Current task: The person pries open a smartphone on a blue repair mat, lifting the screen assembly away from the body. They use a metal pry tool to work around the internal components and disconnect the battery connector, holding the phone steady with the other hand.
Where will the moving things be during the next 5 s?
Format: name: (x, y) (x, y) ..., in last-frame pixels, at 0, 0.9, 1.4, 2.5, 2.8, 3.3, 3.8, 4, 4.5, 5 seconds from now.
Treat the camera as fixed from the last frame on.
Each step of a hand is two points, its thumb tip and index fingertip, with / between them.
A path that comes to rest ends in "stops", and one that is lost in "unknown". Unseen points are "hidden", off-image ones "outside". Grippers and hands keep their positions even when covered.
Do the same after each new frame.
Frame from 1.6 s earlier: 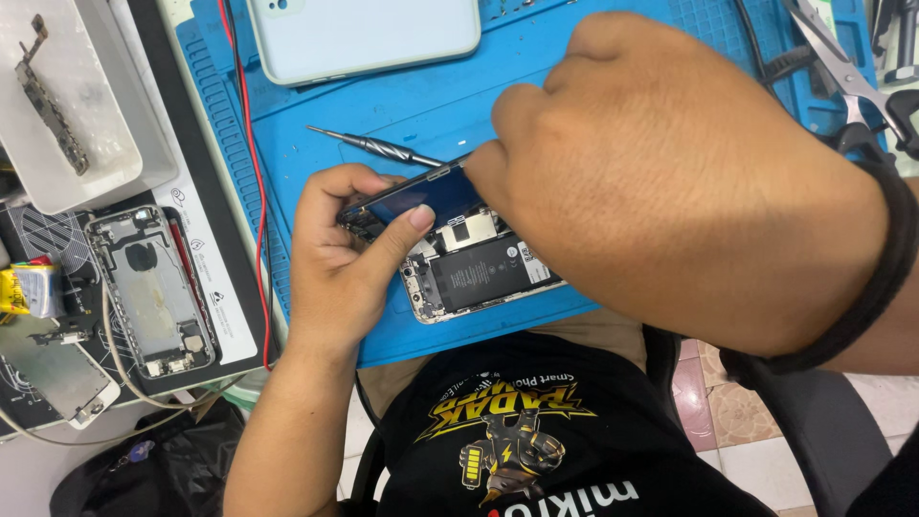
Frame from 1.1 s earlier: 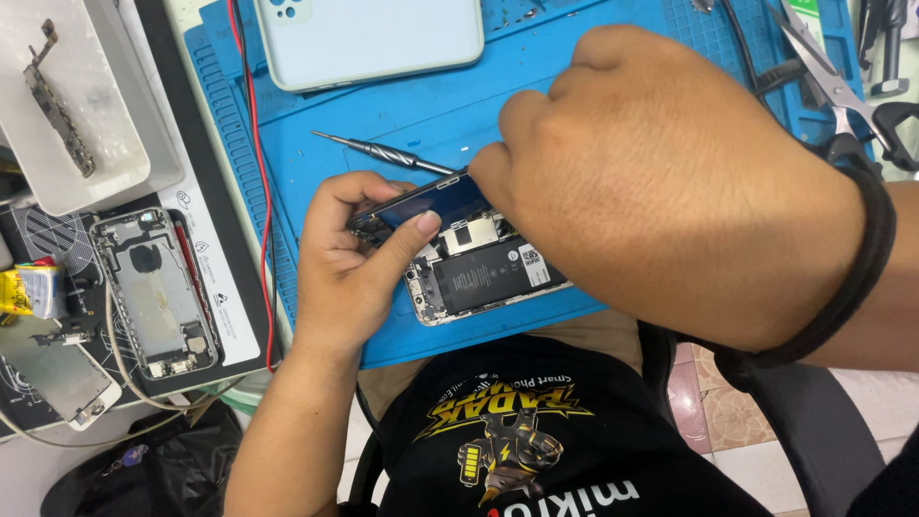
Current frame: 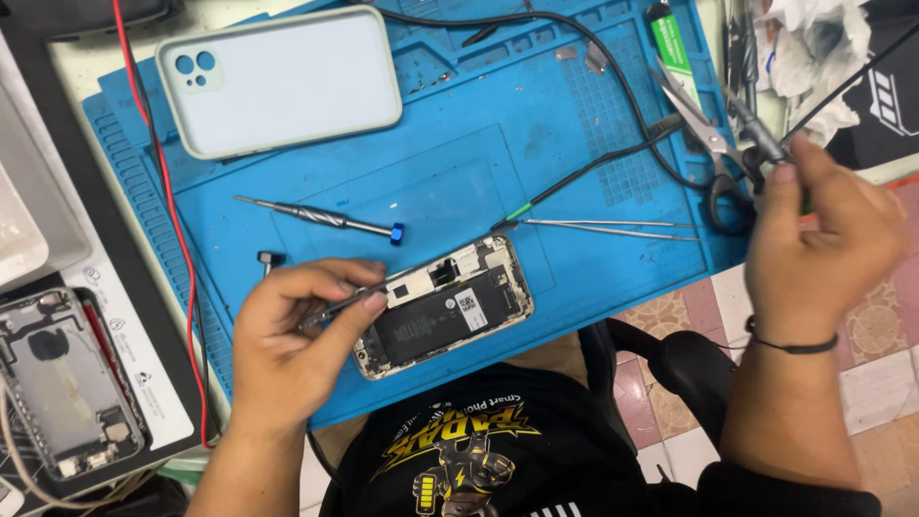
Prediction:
opened smartphone with black screen: (419, 284) (447, 305) (456, 312) (455, 304) (453, 304) (448, 301) stops
silver screwdriver with green cap: (765, 141) (743, 142) (743, 142) (743, 142) (743, 142) (743, 142) (743, 142) (743, 142) (743, 142) (696, 116)
left hand: (374, 309)/(341, 293) (393, 348)/(374, 331) (399, 360)/(384, 339) (399, 354)/(388, 334) (398, 352)/(385, 332) (397, 348)/(379, 329) (397, 349)/(379, 330) (398, 349)/(380, 329) (396, 350)/(380, 330) (397, 346)/(374, 325)
right hand: (782, 200)/(787, 166) (564, 153)/(550, 100) (551, 135)/(533, 89) (582, 124)/(577, 116) (580, 142)/(556, 121) (574, 136)/(549, 106) (581, 142)/(555, 123) (578, 137)/(552, 117) (580, 137)/(554, 118) (723, 142)/(722, 126)

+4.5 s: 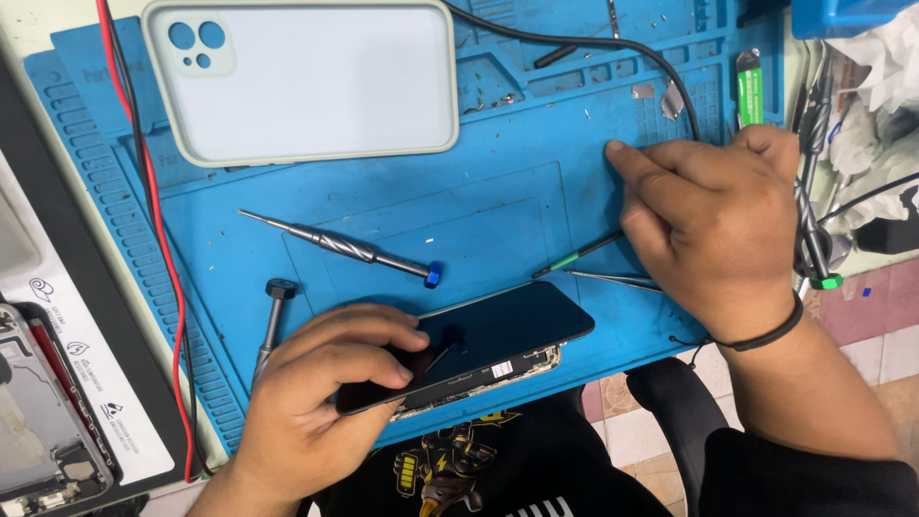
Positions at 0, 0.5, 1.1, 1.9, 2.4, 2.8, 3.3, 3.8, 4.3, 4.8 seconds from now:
opened smartphone with black screen: (471, 345) (467, 344) (447, 332) (441, 313) (457, 317) stops
silver screwdriver with green cap: (807, 227) (755, 179) (815, 196) (704, 206) (586, 331) (549, 333) (545, 336) (542, 337) (540, 337) (620, 335)
left hand: (410, 391)/(397, 374) (411, 387)/(392, 369) (389, 355)/(361, 338) (417, 380)/(396, 361) (438, 383)/(428, 347) (441, 380)/(437, 343) (435, 374)/(432, 345) (437, 375)/(432, 350) (438, 377)/(432, 352) (416, 346)/(390, 283)
right hand: (632, 181)/(610, 156) (772, 208)/(777, 193) (825, 233)/(835, 215) (726, 228)/(732, 209) (613, 342)/(616, 321) (582, 343)/(582, 318) (577, 346)/(577, 319) (574, 345)/(571, 318) (571, 342)/(566, 315) (660, 355)/(660, 326)

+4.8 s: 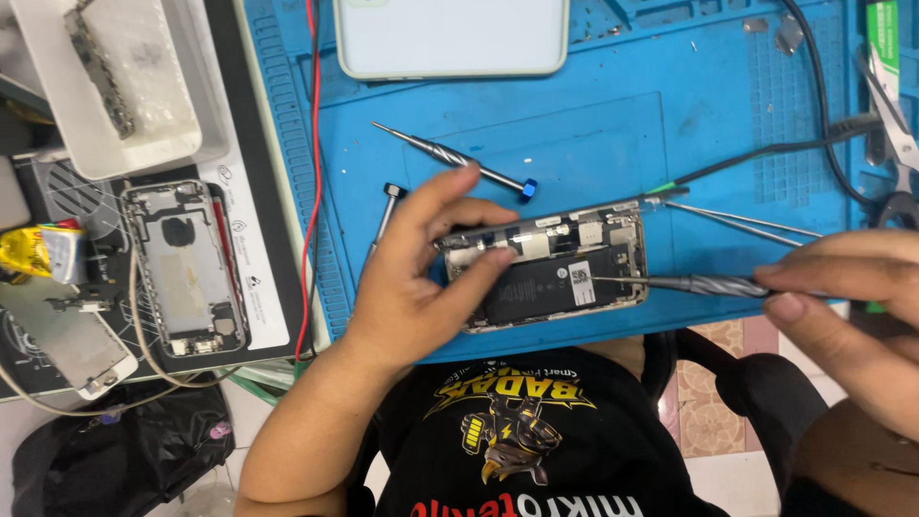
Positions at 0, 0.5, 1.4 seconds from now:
opened smartphone with black screen: (546, 238) (541, 210) (542, 208)
silver screwdriver with green cap: (721, 286) (640, 254) (611, 254)
left hand: (507, 265)/(491, 198) (488, 228)/(466, 190) (488, 227)/(464, 188)
right hand: (767, 317)/(769, 282) (692, 267)/(687, 251) (656, 274)/(655, 253)

